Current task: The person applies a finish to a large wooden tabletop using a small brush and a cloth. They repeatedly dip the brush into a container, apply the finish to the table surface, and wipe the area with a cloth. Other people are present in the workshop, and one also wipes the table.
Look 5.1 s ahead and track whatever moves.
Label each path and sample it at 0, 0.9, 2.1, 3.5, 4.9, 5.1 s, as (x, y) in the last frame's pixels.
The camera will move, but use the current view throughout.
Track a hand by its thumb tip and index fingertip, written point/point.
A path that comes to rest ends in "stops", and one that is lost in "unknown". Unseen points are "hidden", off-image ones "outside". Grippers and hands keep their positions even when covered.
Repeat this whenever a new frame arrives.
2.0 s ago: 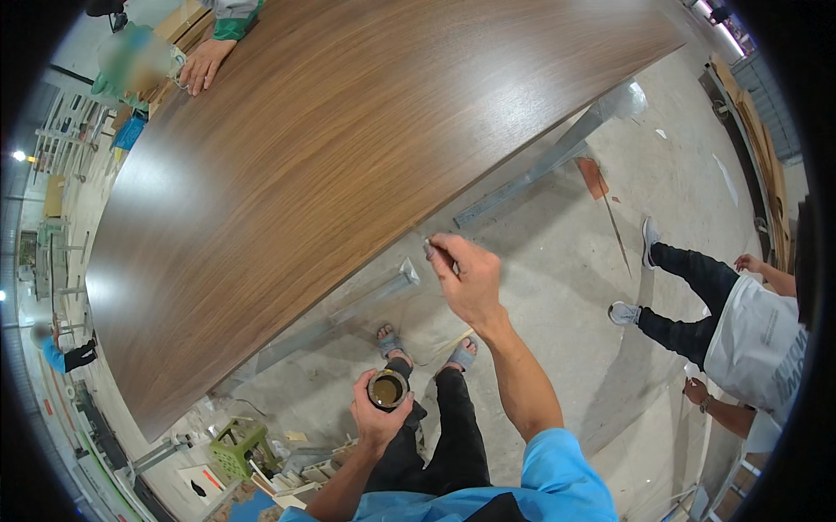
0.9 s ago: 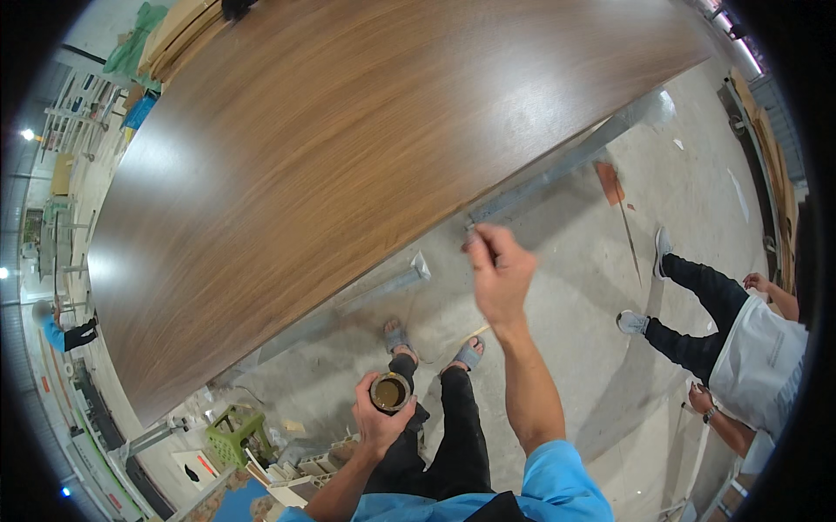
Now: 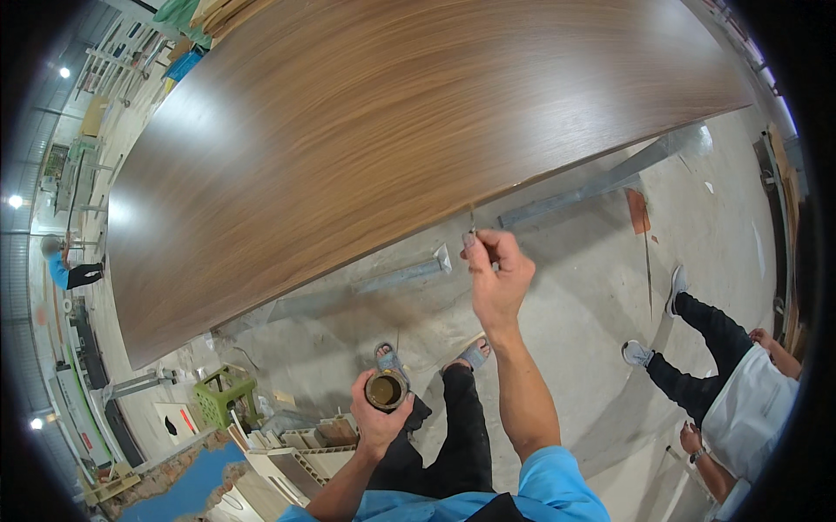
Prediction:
small glass jar of brown finish: (385, 390) (345, 406) (315, 402) (293, 405) stops
small thin brush: (473, 226) (456, 234) (321, 297) (292, 315) (333, 290) (292, 324)
black wiping cloth: (417, 412) (374, 425) (343, 419) hidden hidden hidden
left hand: (410, 396)/(369, 371) (370, 410)/(331, 385) (339, 406)/(303, 385) (313, 407)/(280, 388) stops
right hand: (454, 244)/(458, 245) (437, 248)/(443, 253) (328, 298)/(339, 303) (286, 317)/(296, 323) (323, 303)/(332, 307) (286, 321)/(296, 325)

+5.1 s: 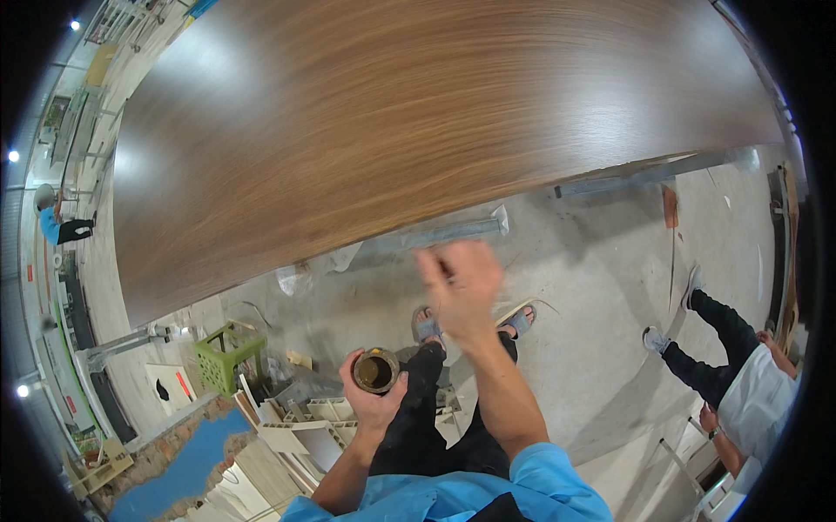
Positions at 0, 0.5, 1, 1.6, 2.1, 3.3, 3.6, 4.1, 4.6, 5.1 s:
small glass jar of brown finish: (375, 371) (392, 355) (451, 327) (541, 284) (578, 269) (585, 269) (589, 269) (665, 250) (644, 308) (499, 363)
small thin brush: (434, 256) (535, 220) (589, 195) (683, 167) (687, 167) (671, 173) (677, 175) (658, 153) (632, 126) hidden
black wiping cloth: hidden (430, 376) (491, 354) (570, 312) (601, 296) (608, 295) (612, 294) (653, 309) (644, 141) (481, 193)
left hand: (403, 374)/(357, 350) (418, 361)/(375, 333) (480, 336)/(434, 299) (563, 298)/(528, 254) (595, 284)/(565, 239) (600, 287)/(575, 239) (604, 288)/(580, 240) (672, 275)/(660, 213) (653, 339)/(644, 264) (536, 387)/(490, 315)
right hand: (426, 252)/(440, 258) (523, 213)/(533, 229) (595, 191)/(599, 203) (678, 171)/(678, 180) (686, 172)/(691, 182) (672, 173)/(673, 180) (675, 175)/(675, 180) (631, 276)/(620, 253) (624, 165)/(634, 135) (470, 213)/(466, 195)

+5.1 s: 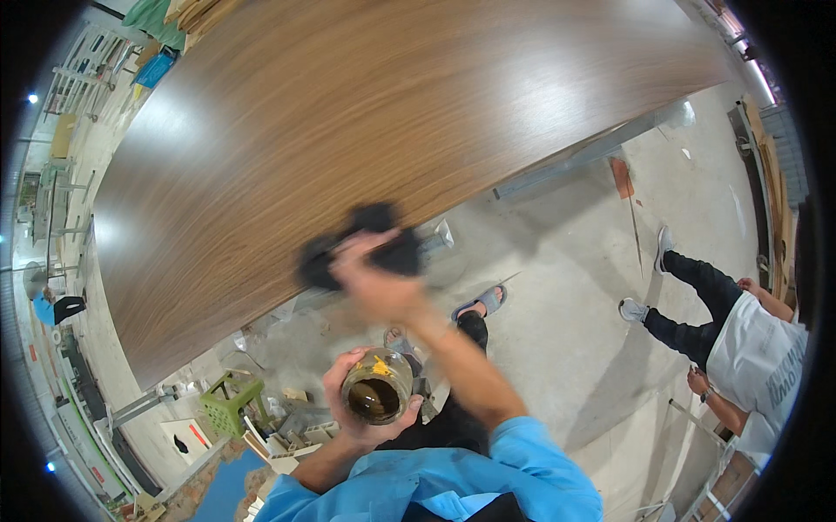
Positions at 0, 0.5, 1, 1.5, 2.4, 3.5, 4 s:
small glass jar of brown finish: (376, 388) (511, 317) (626, 221) (657, 180) (635, 176) (616, 183) (609, 190)
small thin brush: hidden hidden hidden (681, 190) (663, 134) (652, 129) (651, 131)
black wiping cloth: (362, 248) (584, 207) (632, 248) (656, 207) (647, 204) (631, 206) (625, 212)
left hand: (423, 403)/(355, 355) (530, 333)/(505, 275) (634, 240)/(623, 188) (658, 200)/(654, 150) (644, 194)/(628, 152) (627, 200)/(608, 161) (620, 206)/(600, 166)
right hand: (356, 267)/(349, 254) (600, 218)/(610, 190) (643, 247)/(622, 220) (687, 202)/(691, 197) (664, 143)/(666, 140) (654, 131)/(655, 128) (648, 134)/(649, 134)

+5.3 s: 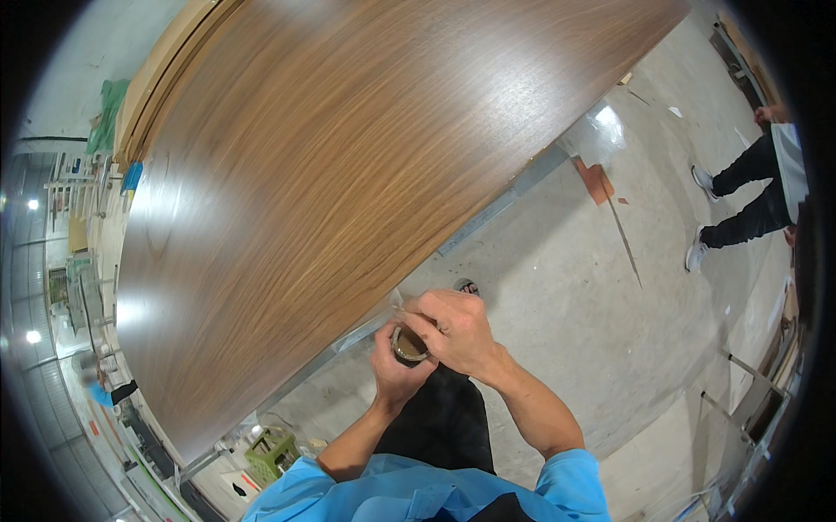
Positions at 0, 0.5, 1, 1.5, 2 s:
small glass jar of brown finish: (409, 345) (414, 342) (421, 334) (438, 319) (446, 301)
small thin brush: (401, 303) (422, 288) (527, 204) (563, 144) (565, 150)
black wiping cloth: (444, 381) (449, 369) (453, 354) (475, 339) (483, 323)
left hand: (438, 348)/(400, 318) (439, 349)/(401, 320) (446, 342)/(406, 310) (464, 329)/(426, 292) (471, 313)/(435, 276)
right hand: (410, 312)/(418, 308) (428, 299)/(427, 294) (518, 212)/(522, 215) (561, 167)/(562, 168) (576, 155)/(578, 155)

